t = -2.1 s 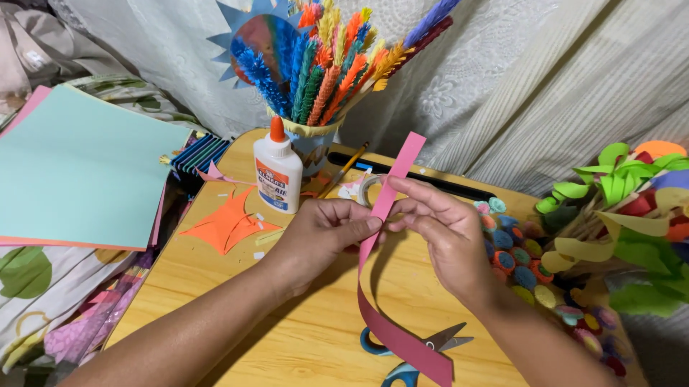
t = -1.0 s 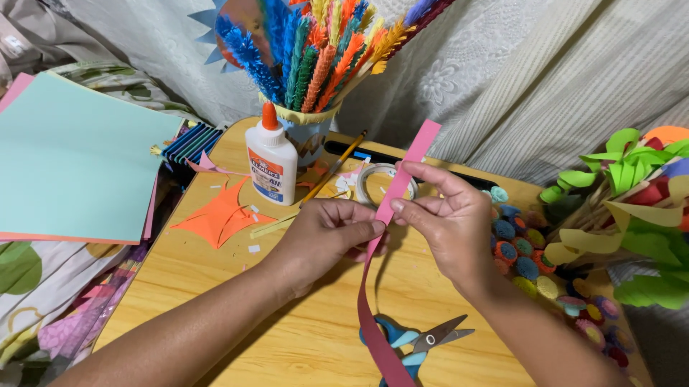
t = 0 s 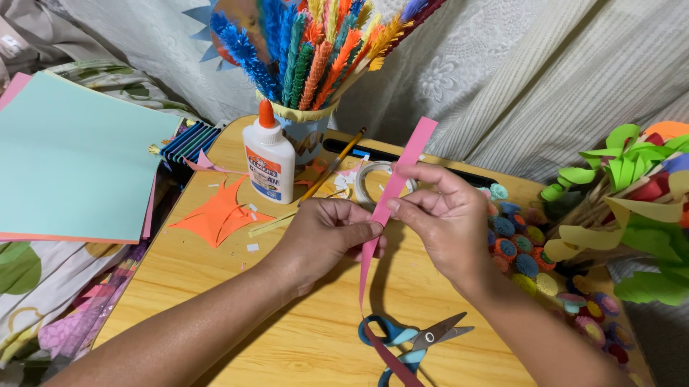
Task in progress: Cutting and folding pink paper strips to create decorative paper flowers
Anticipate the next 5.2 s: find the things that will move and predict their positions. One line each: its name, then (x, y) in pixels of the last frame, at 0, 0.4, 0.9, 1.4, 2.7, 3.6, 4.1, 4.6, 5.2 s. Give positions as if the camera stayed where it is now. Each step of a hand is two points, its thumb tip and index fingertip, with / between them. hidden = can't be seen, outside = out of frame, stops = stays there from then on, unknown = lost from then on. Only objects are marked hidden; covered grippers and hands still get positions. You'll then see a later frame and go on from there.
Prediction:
long pink paper strip: (366, 262) (364, 249) (363, 237) (365, 236) (372, 235) (373, 228) (379, 216) (382, 213) (384, 208)
left hand: (388, 229)/(386, 231) (366, 199)/(374, 212) (373, 197)/(381, 220) (386, 218)/(387, 223) (387, 221)/(387, 223) (382, 217)/(383, 222) (384, 225)/(383, 227) (384, 227)/(382, 228) (381, 222)/(381, 226)
right hand: (388, 202)/(399, 163) (387, 198)/(386, 180) (398, 186)/(395, 171) (391, 194)/(392, 176) (390, 201)/(399, 168) (382, 203)/(385, 183) (389, 199)/(393, 174) (387, 201)/(390, 177) (384, 203)/(390, 174)

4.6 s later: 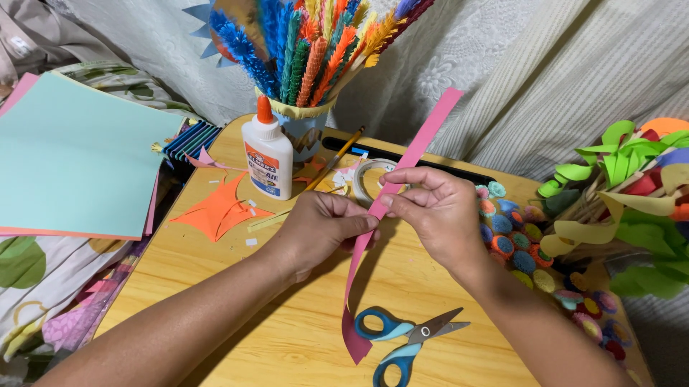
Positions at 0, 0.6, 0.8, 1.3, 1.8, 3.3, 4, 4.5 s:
long pink paper strip: (379, 209) (381, 203) (382, 202) (384, 198) (387, 188) (389, 180) (400, 174) (400, 174)
right hand: (384, 196)/(387, 173) (381, 199)/(387, 170) (381, 199)/(387, 170) (382, 200)/(386, 171) (372, 205)/(375, 182) (366, 206)/(367, 190) (379, 201)/(382, 182) (380, 199)/(383, 183)

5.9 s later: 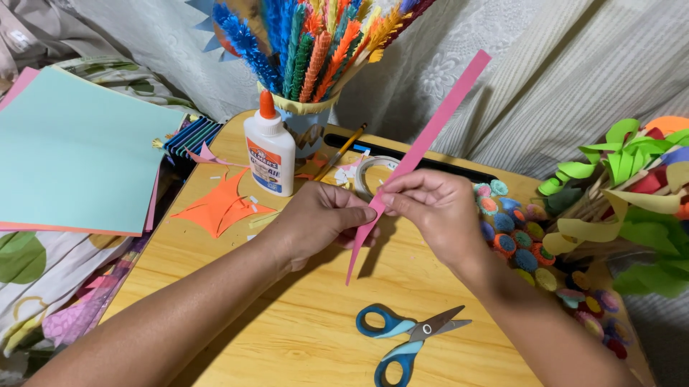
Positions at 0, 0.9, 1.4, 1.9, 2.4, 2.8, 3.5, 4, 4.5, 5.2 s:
long pink paper strip: (409, 162) (413, 157) (411, 157) (412, 161) (426, 151) (419, 156) (417, 156) (413, 154) (414, 153) (419, 149)
right hand: (383, 198)/(384, 181) (382, 197)/(386, 177) (380, 200)/(385, 177) (385, 193)/(390, 170) (397, 186)/(402, 161) (389, 191)/(390, 171) (386, 191)/(393, 171) (380, 198)/(385, 176) (385, 194)/(390, 165) (391, 190)/(396, 160)

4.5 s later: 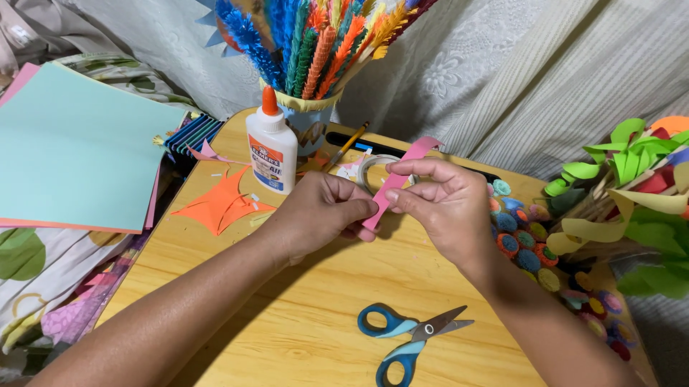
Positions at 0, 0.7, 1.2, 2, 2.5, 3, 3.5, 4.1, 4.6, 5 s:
long pink paper strip: (418, 152) (423, 147) (439, 140) (517, 140) (554, 224) (451, 238) (454, 256) (537, 260) (569, 245) (578, 252)
blue-handled scissors: (413, 335) (413, 335) (413, 335) (413, 335) (413, 335) (413, 335) (413, 335) (413, 335) (413, 336) (401, 326)
left hand: (376, 207)/(382, 214) (379, 212)/(383, 221) (378, 215)/(381, 226) (347, 229)/(331, 247) (353, 180)/(366, 193) (358, 185)/(358, 180) (361, 184)/(362, 182) (352, 184)/(359, 177) (387, 331)/(418, 300) (379, 322)/(382, 308)
right hand: (388, 193)/(393, 163) (394, 189)/(400, 159) (421, 167)/(434, 128) (576, 110)/outside outside/(641, 83) (453, 233)/(420, 237) (362, 241)/(361, 175) (395, 196)/(393, 185) (433, 169)/(426, 156) (436, 171)/(432, 151)

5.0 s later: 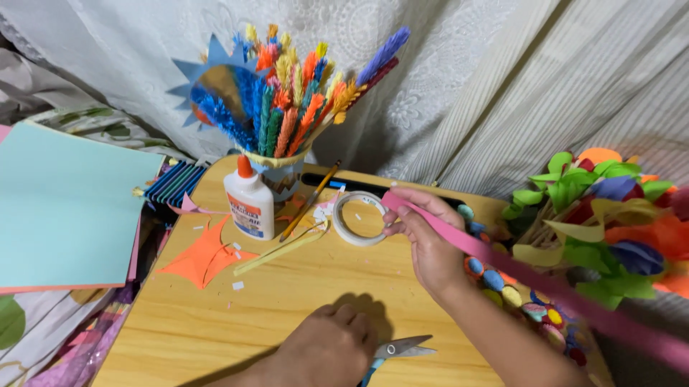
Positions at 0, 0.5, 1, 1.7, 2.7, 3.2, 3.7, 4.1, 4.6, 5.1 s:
long pink paper strip: (522, 275) (532, 263) (539, 263) (521, 246) (498, 241) (493, 241) (493, 242) (493, 243) (495, 246) (496, 255)
blue-handled scissors: (382, 353) (371, 298) (356, 249) (359, 257) (352, 257) (353, 259) stops
left hand: (361, 351)/(363, 337) (346, 330)/(356, 313) (371, 287)/(348, 265) (357, 298)/(346, 268) (350, 294)/(344, 265) (350, 295)/(344, 265) (348, 298)/(343, 270) (346, 298)/(342, 277) stops
right hand: (399, 209)/(394, 190) (408, 198)/(407, 185) (396, 208)/(397, 196) (386, 226)/(388, 215) (374, 227)/(379, 215) stops

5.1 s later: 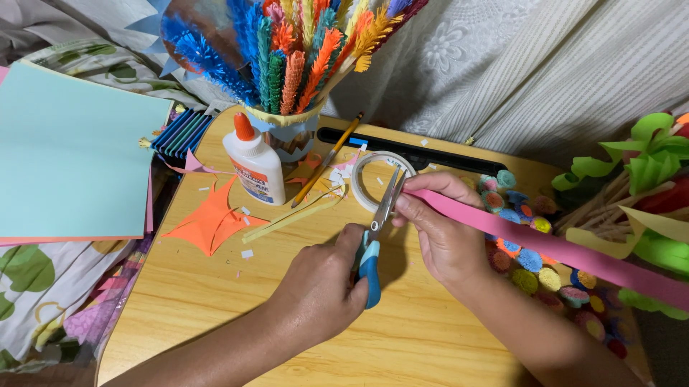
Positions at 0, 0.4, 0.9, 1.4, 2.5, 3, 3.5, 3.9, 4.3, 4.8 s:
long pink paper strip: (547, 245) (549, 243) (550, 245) (552, 245) (554, 254) (555, 252) (556, 252) (555, 253) (554, 257) (555, 251)

